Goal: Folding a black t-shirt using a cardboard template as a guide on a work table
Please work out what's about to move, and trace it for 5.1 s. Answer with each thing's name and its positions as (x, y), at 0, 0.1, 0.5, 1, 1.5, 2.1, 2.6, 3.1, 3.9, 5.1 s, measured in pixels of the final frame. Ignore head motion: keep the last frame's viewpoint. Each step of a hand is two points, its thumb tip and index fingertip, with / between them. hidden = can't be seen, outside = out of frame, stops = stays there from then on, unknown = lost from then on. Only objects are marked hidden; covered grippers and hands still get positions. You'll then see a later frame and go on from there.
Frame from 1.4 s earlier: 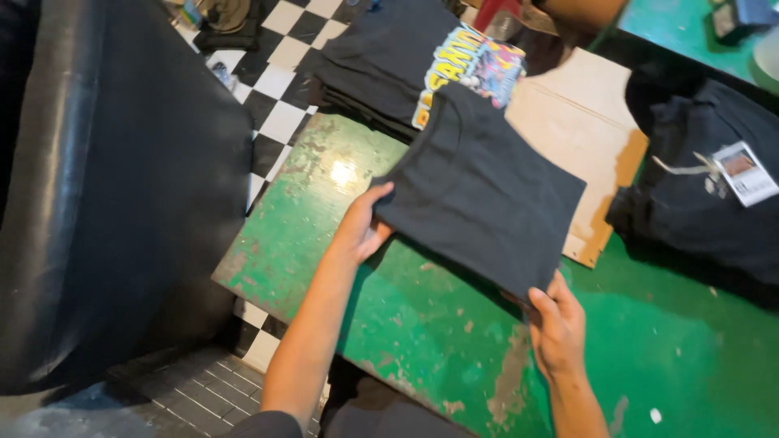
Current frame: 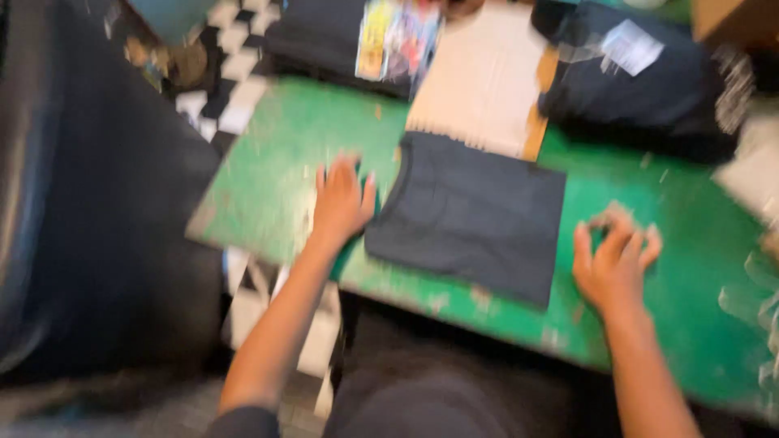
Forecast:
black t-shirt: (469, 217) (469, 217) (469, 217) (469, 217) (469, 217) (462, 218) (510, 137) (488, 179) (476, 211) (472, 214)
left hand: (370, 180)/(361, 161) (370, 182)/(361, 166) (372, 184)/(368, 179) (374, 187)/(370, 180) (375, 187)/(375, 182) (423, 145)/(392, 131) (437, 86)/(442, 68) unknown
right hand: (580, 233)/(608, 210) (587, 232)/(619, 213) (576, 234)/(595, 221) (575, 234)/(586, 217) (572, 235)/(581, 217) (548, 193)/(564, 190) (615, 129)/(626, 94) (747, 143)/(722, 135) (435, 248)/(433, 238) (660, 208)/(686, 190)

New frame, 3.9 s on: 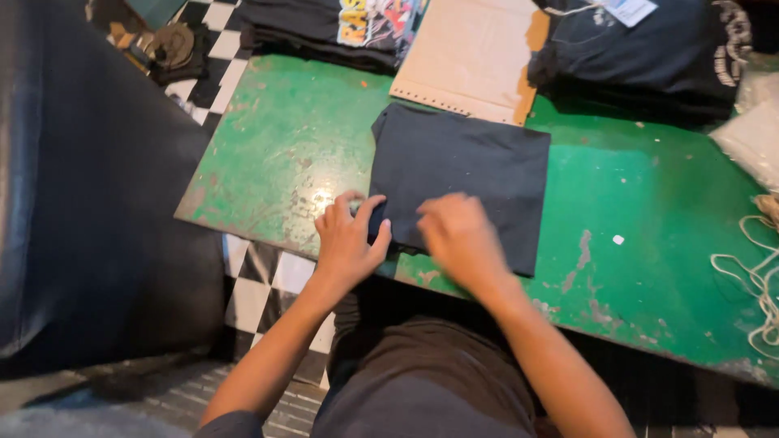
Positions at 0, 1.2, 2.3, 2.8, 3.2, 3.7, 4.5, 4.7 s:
left hand: (388, 225)/(382, 198) (400, 193)/(403, 173) (417, 184)/(399, 172) (418, 184)/(400, 171) (418, 185)/(400, 172) (416, 184)/(398, 172) (391, 186)/(385, 174) (357, 169)/(362, 154)
right hand: (424, 223)/(421, 213) (655, 170)/(683, 150) (710, 164)/(722, 174) (521, 169)/(524, 146) (493, 179)/(497, 145) (458, 193)/(450, 163) (520, 174)/(550, 153) (381, 195)/(409, 153)

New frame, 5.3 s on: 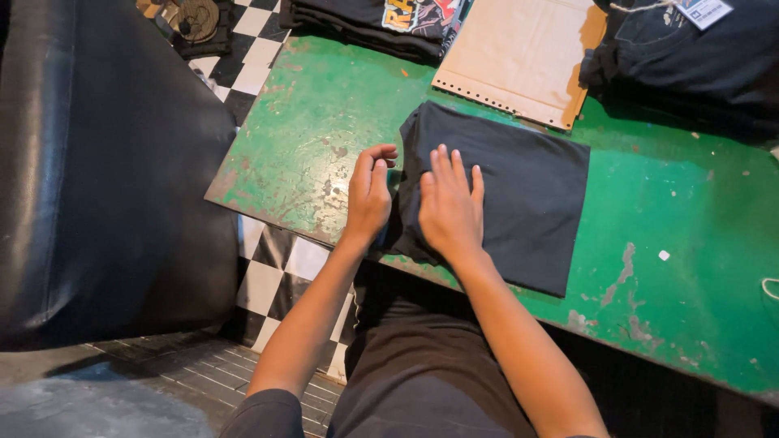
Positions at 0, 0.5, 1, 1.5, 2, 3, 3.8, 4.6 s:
black t-shirt: (497, 197) (548, 201) (594, 236) (575, 223) (476, 186) (493, 201) (528, 220) (523, 226)
brown cardboard template: (520, 55) (520, 55) (520, 55) (520, 55) (520, 55) (520, 55) (520, 55) (488, 67)
left hand: (380, 161)/(394, 148) (422, 186)/(423, 161) (431, 179)/(421, 163) (421, 168)/(410, 145) (325, 139)/(319, 119) (340, 142)/(332, 120) (364, 157)/(365, 117) (369, 135)/(363, 123)
right hand: (428, 178)/(435, 152) (709, 220)/(676, 207) outside (651, 245)/(695, 228) (563, 202)/(579, 189) (669, 262)/(696, 235) (552, 110)/(580, 120) (580, 136)/(573, 113)

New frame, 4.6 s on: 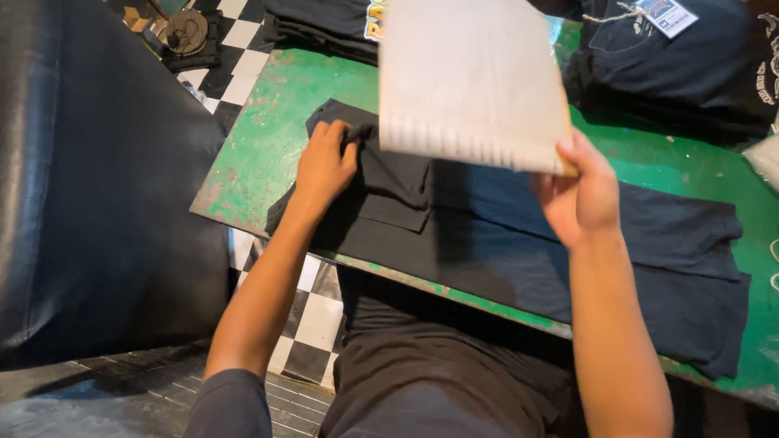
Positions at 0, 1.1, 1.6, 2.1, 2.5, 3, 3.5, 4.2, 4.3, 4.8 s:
black t-shirt: (505, 234) (521, 174) (530, 207) (539, 241) (542, 218) (537, 221) (540, 221) (540, 209) (533, 210) (533, 210)
brown cardboard template: (469, 79) (453, 251) (421, 197) (425, 198) (429, 194) stops
left hand: (356, 146)/(350, 134) (364, 10)/(368, 10) unknown
right hand: (559, 145)/(552, 122) (557, 210)/(532, 194) (521, 160)/(519, 132) (493, 167)/(507, 132) (587, 162)/(597, 133) (703, 196)/(700, 186) (669, 204)/(678, 176) (718, 156)/(719, 136) (669, 171)/(666, 159) (536, 212)/(546, 212)

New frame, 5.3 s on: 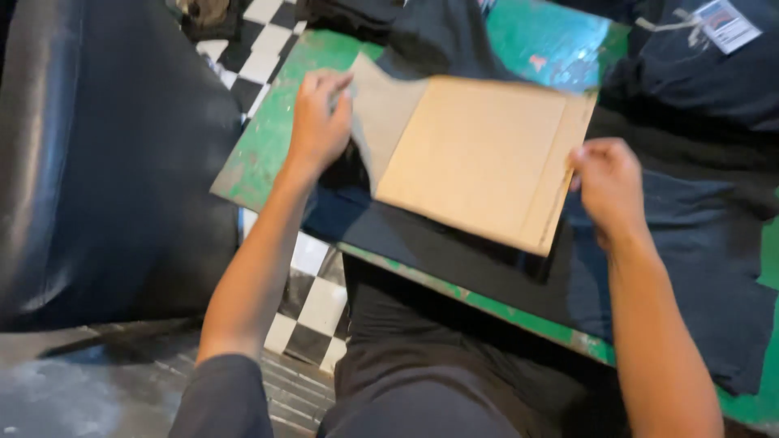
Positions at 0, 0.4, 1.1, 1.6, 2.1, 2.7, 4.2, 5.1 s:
black t-shirt: (566, 219) (566, 219) (557, 231) (544, 254) (514, 243) (511, 239) (540, 240) (540, 240)
brown cardboard template: (472, 158) (458, 142) (458, 142) (458, 142) (458, 142) (458, 142) (443, 166) (418, 222)
left hand: (343, 95)/(350, 76) (367, 182)/(359, 154) (368, 206)/(371, 206) (358, 238)/(365, 224) (382, 201)/(376, 191) (629, 389)/(640, 367) (320, 116)/(317, 103) (291, 154)/(293, 138)
right hand: (574, 153)/(580, 155) (584, 224)/(585, 199) (606, 296)/(606, 284) (640, 362)/(648, 335) (706, 381)/(723, 391) (698, 413)/(695, 412) (705, 238)/(732, 216) (717, 237)/(738, 223)

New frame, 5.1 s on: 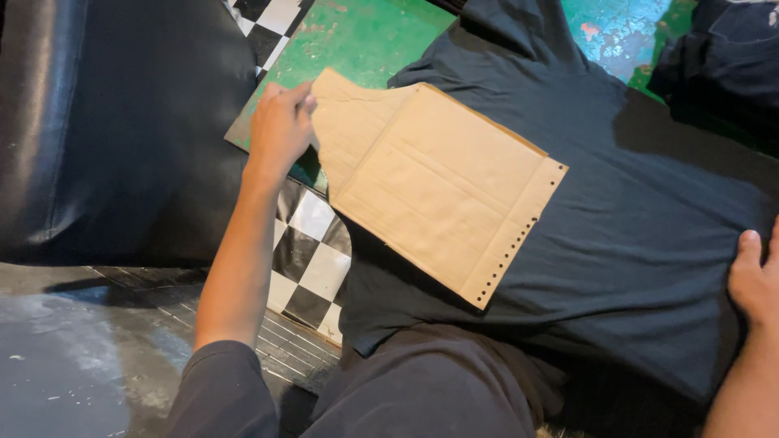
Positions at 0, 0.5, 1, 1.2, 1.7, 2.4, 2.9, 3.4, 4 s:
brown cardboard template: (436, 189) (445, 166) (443, 171) (439, 174) (434, 174) (423, 162) stops
left hand: (310, 100)/(314, 84) (315, 96)/(308, 96) (314, 99)/(310, 97) (312, 101)/(309, 97) (317, 100)/(301, 96) (423, 110)/(413, 83) (422, 66)/(411, 45) (423, 58)/(416, 53) (423, 38)/(424, 28)

